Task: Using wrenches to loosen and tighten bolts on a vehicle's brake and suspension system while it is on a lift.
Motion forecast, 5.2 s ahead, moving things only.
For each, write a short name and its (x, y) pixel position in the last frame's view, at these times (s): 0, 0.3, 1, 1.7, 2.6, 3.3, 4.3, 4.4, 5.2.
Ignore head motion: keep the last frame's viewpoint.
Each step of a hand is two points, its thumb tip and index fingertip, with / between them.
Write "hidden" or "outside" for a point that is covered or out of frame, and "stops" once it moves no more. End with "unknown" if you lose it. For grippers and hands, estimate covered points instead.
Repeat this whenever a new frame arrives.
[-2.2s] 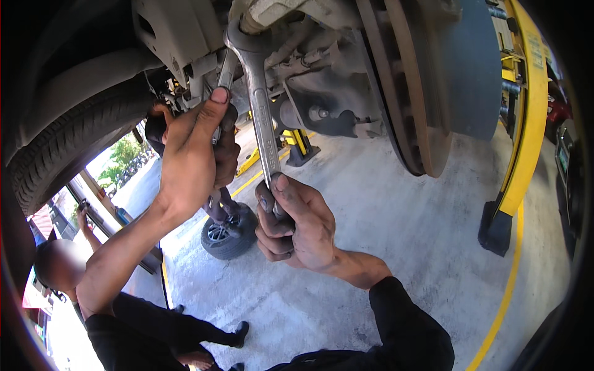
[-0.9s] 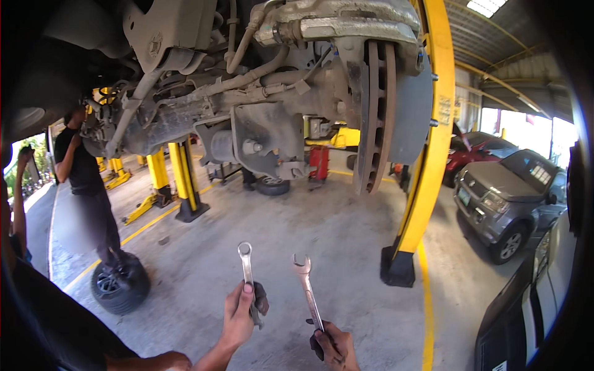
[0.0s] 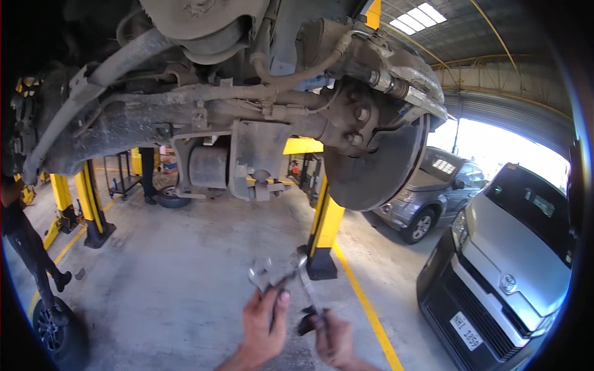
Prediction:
smaller combination wrench: (266, 292) (315, 42) hidden hidden hidden (353, 1) (364, 5) (358, 5) (368, 7)
larger combination wrench: (312, 299) (440, 46) outside outside hidden hidden hidden hidden outside
left hand: (285, 296)/(284, 280) (356, 72)/(342, 54) (321, 14)/(315, 12) (322, 14)/(313, 12) (351, 27)/(329, 21) (336, 12)/(323, 17) (344, 35)/(332, 22) (340, 34)/(327, 22) (332, 23)/(332, 10)
right hand: (310, 317)/(313, 311) (474, 84)/(468, 68) outside outside outside (363, 2)/outside outside outside outside

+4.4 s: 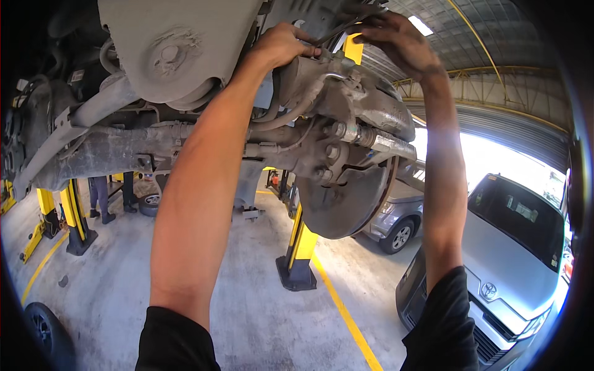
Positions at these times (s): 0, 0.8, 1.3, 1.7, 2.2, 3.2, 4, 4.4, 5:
smaller combination wrench: (343, 28) (354, 29) (326, 31) (324, 26) (310, 25) (320, 18) (312, 26) (337, 36) hidden
larger combination wrench: hidden (338, 13) (356, 26) (367, 34) (338, 24) (325, 11) hidden hidden (372, 29)
left hand: (321, 58)/(310, 43) (314, 46)/(316, 32) (307, 46)/(308, 38) (301, 31)/(305, 19) (309, 44)/(295, 32) (308, 45)/(294, 40) (308, 42)/(301, 30) (305, 46)/(306, 37) (310, 49)/(312, 41)
right hand: (364, 9)/(355, 12) (358, 11)/(345, 5) (335, 28)/(326, 14) (379, 57)/(384, 57) (338, 2)/(337, 19) (296, 21)/(303, 34) (327, 41)/(311, 30) (334, 33)/(322, 32) (361, 40)/(353, 39)

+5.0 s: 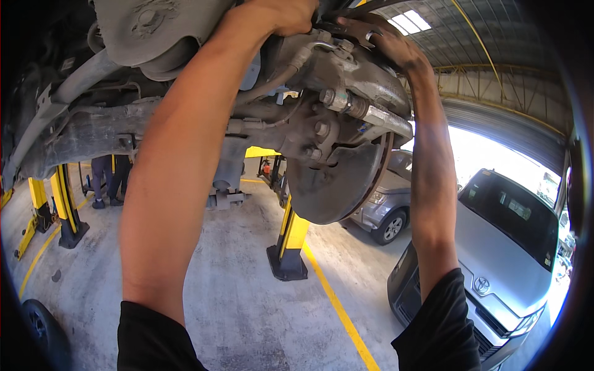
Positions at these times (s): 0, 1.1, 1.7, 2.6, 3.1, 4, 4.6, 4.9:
larger combination wrench: (362, 8) (387, 16) (388, 18) (381, 20) (384, 22) (392, 31) (393, 31) (387, 37)
left hand: (297, 26)/(299, 20) (332, 13)/outside (332, 8)/outside outside outside outside (329, 36)/(327, 24) (327, 20)/(329, 6)
right hand: (350, 19)/(342, 19) (346, 32)/(335, 25) (337, 30)/(329, 23) (344, 36)/(329, 30) (338, 32)/(327, 28) (359, 42)/(350, 28) outside (341, 3)/outside

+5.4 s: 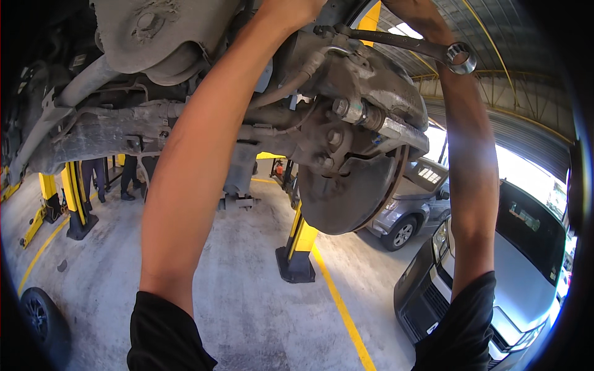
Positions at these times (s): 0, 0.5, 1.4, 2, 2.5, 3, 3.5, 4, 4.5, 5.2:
smaller combination wrench: hidden (331, 2) (329, 7) (331, 5) (341, 7) (351, 11) (332, 2) (337, 8) (346, 17) hidden
left hand: outside (321, 21)/(306, 21) (316, 29)/(291, 23) (313, 23)/(301, 13) (316, 29)/(302, 23) (330, 34)/(322, 22) (315, 24)/(306, 14) (314, 28)/(289, 17) (317, 33)/(317, 19) (321, 22)/(300, 15)
right hand: outside outside outside outside outside (372, 14)/(367, 2) outside outside outside outside

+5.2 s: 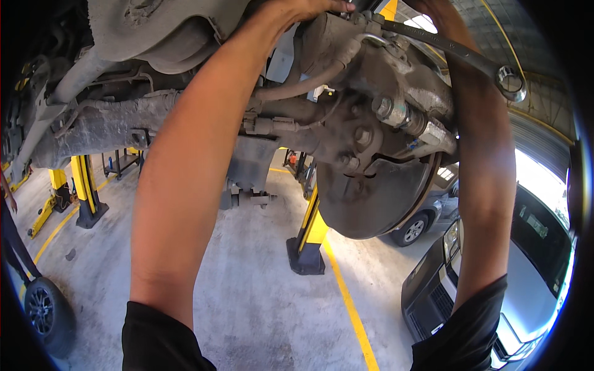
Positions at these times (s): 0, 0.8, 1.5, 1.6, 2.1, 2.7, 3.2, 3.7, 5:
smaller combination wrench: hidden hidden (355, 3) (357, 3) (370, 4) (392, 7) (374, 2) hidden outside
larger combination wrench: (450, 46) (450, 46) (450, 46) (450, 46) (450, 46) (450, 46) (450, 46) (450, 46) (437, 18)
left hand: (351, 9)/(327, 1) (352, 13)/outside (348, 4)/(335, 5) (348, 1)/(334, 1) (347, 7)/(324, 1) (357, 21)/(354, 13) (350, 16)/(349, 4) (349, 12)/outside (363, 16)/(342, 10)
right hand: outside outside outside outside outside (436, 12)/outside outside outside (447, 6)/outside

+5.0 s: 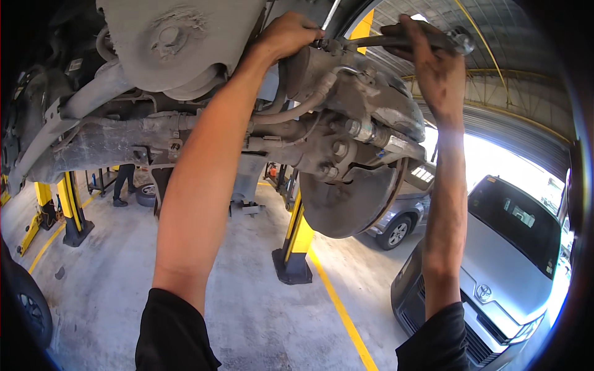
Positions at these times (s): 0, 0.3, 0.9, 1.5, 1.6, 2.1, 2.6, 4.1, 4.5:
smaller combination wrench: (331, 13) (340, 15) (332, 21) (353, 29) (371, 32) (363, 33) (321, 37) (319, 22) (308, 24)
larger combination wrench: (399, 41) (411, 61) (410, 57) (404, 55) (409, 58) (407, 58) (407, 61) (410, 68) (405, 66)
left hand: (335, 38)/(317, 32) (325, 34)/(312, 30) (321, 37)/(314, 30) (368, 10)/(353, 6) (383, 19)/(367, 16) (367, 40)/(368, 24) outside outside outside
right hand: (410, 27)/(401, 19) (403, 52)/(399, 38) (407, 52)/(397, 28) (405, 47)/(394, 36) (413, 59)/(403, 41) (402, 49)/(397, 32) (405, 35)/(389, 38) (403, 51)/(397, 43) (393, 45)/(384, 43)

